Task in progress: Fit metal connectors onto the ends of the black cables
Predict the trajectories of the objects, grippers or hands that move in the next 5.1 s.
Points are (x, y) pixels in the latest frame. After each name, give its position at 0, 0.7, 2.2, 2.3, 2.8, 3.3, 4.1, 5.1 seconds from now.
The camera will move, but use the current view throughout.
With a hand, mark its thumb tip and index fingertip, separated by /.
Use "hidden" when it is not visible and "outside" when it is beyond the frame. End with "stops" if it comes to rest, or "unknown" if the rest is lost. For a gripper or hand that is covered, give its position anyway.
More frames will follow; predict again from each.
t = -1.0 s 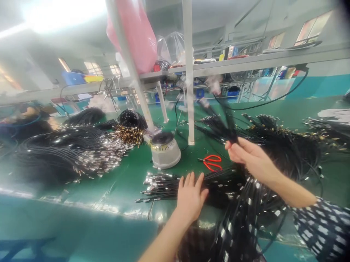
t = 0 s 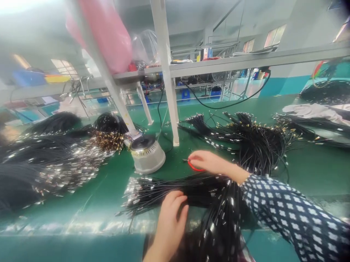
bunch of black cables: (186, 191) (187, 186) (164, 205) (168, 209) (175, 221) (173, 220) (171, 222) (157, 229)
left hand: (184, 206)/(188, 199) (179, 207)/(184, 206) (154, 202)/(155, 186) (162, 200)/(167, 192) (185, 231)/(197, 237) (184, 231)/(199, 238) (181, 230)/(196, 237) (171, 233)/(184, 228)
right hand: (190, 164)/(188, 163) (209, 176)/(214, 177) (194, 220)/(194, 218) (198, 245)/(196, 237) (174, 205)/(177, 214) (169, 190)/(163, 183) (169, 202)/(157, 168) (162, 211)/(169, 208)

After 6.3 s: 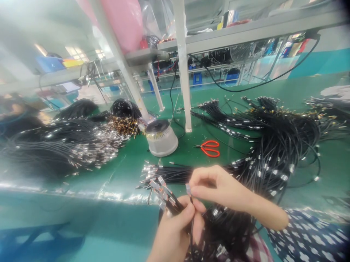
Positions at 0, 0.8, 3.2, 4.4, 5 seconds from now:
red-handled scissors: (209, 148) (207, 150) (249, 172) (212, 147) (212, 147)
bunch of black cables: (174, 205) (176, 208) (176, 225) (163, 199) (162, 203)
left hand: (193, 202)/(202, 212) (206, 203)/(207, 217) (207, 217)/(206, 223) (182, 197)/(184, 202) (180, 198)/(183, 204)
right hand: (187, 190)/(193, 195) (207, 152)/(207, 149) (230, 179)/(245, 181) (162, 155)/(164, 158) (159, 129)/(160, 128)

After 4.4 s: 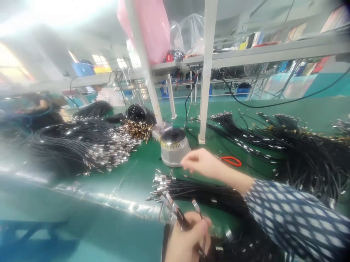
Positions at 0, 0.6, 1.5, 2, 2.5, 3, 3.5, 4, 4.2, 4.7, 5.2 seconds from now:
bunch of black cables: (181, 218) (179, 222) (184, 236) (194, 248) (195, 252) (194, 255) (197, 258) (194, 247) (191, 238) stops
small piece of yellow tape: hidden (174, 138) (206, 190) (237, 241) (231, 241) (230, 242) (231, 245) (229, 240) (220, 228) (213, 225) (218, 227)
left hand: (204, 221)/(204, 226) (200, 221)/(202, 228) (212, 233)/(213, 247) (235, 253)/outside (236, 257)/outside (234, 257)/outside (235, 259)/outside (231, 248)/(224, 258) (221, 233)/(218, 251) (216, 228)/(214, 248) (217, 229)/(212, 245)
right hand: (181, 167)/(182, 170) (176, 138)/(177, 137) (206, 188)/(209, 196) (240, 248)/(248, 257) (235, 246)/(245, 255) (234, 241)/(241, 251) (237, 249)/(246, 254) (235, 244)/(241, 250) (229, 226)/(226, 235) (225, 213)/(216, 217) (224, 226)/(229, 237)

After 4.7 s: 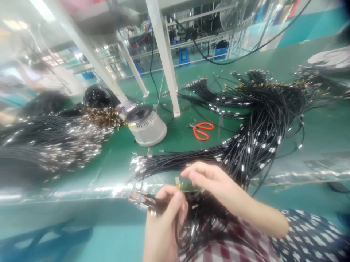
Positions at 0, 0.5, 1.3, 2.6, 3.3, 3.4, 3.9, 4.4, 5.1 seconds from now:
small piece of yellow tape: (179, 187) (181, 188) (179, 188) (179, 186) (179, 186) (179, 186) (177, 186) (176, 185) (186, 190)
left hand: (181, 189)/(179, 205) (182, 190)/(178, 203) (179, 188)/(177, 208) (181, 188)/(178, 205) (179, 188)/(178, 206) (179, 188)/(178, 206) (178, 190)/(182, 210) (181, 193)/(182, 205) (184, 191)/(186, 201)
right hand: (186, 175)/(181, 180) (187, 186)/(190, 193) (183, 186)/(189, 191) (179, 188)/(183, 188) (179, 182)/(180, 185) (178, 185)/(183, 189) (174, 188)/(182, 192) (175, 189)/(179, 187) (187, 181)/(180, 184)

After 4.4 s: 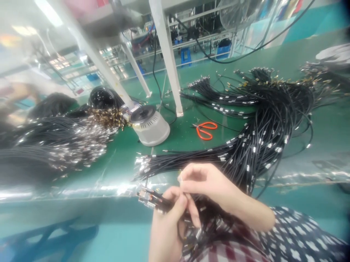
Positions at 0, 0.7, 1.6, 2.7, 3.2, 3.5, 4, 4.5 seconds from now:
bunch of black cables: (160, 202) (162, 197) (153, 194) (151, 200) (156, 200) (153, 205) (150, 213) outside
small piece of yellow tape: (181, 184) (191, 189) (125, 217) hidden hidden hidden hidden hidden
small piece of yellow tape: hidden (184, 168) (197, 176) (188, 172) hidden hidden hidden hidden
left hand: (185, 192)/(187, 204) (189, 190)/(191, 200) (161, 173)/(170, 191) (173, 188)/(171, 168) (171, 183)/(169, 173) (174, 190)/(176, 187) (169, 190)/(173, 175) (186, 237)/(205, 258)
right hand: (179, 188)/(184, 186) (192, 180)/(184, 183) (201, 205)/(195, 195) (195, 191)/(193, 195) (212, 165)/(210, 161) (206, 167)/(204, 166) (191, 184)/(189, 185) (191, 195)/(189, 194)

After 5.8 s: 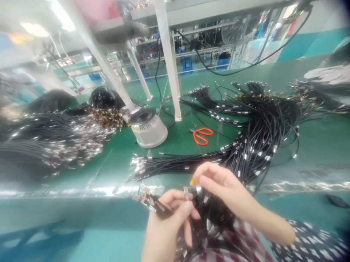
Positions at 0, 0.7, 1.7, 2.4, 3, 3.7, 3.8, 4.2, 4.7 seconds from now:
bunch of black cables: (160, 207) (163, 211) (163, 213) (153, 209) (155, 210) (155, 209) (156, 210) (156, 209) (153, 200)
small piece of yellow tape: (194, 181) (196, 201) (194, 199) (186, 193) (182, 194) (180, 193) (180, 193) (177, 193) (160, 209)
left hand: (193, 200)/(191, 203) (195, 204)/(194, 190) (196, 205)/(194, 190) (181, 192)/(182, 187) (187, 199)/(178, 198) (183, 196)/(183, 207) (184, 197)/(181, 203) (185, 200)/(185, 210) (181, 192)/(184, 204)
right hand: (196, 179)/(197, 183) (197, 202)/(196, 185) (198, 197)/(194, 183) (190, 182)/(195, 182) (185, 192)/(187, 200) (178, 189)/(185, 199) (179, 189)/(185, 198) (175, 199)/(180, 197) outside

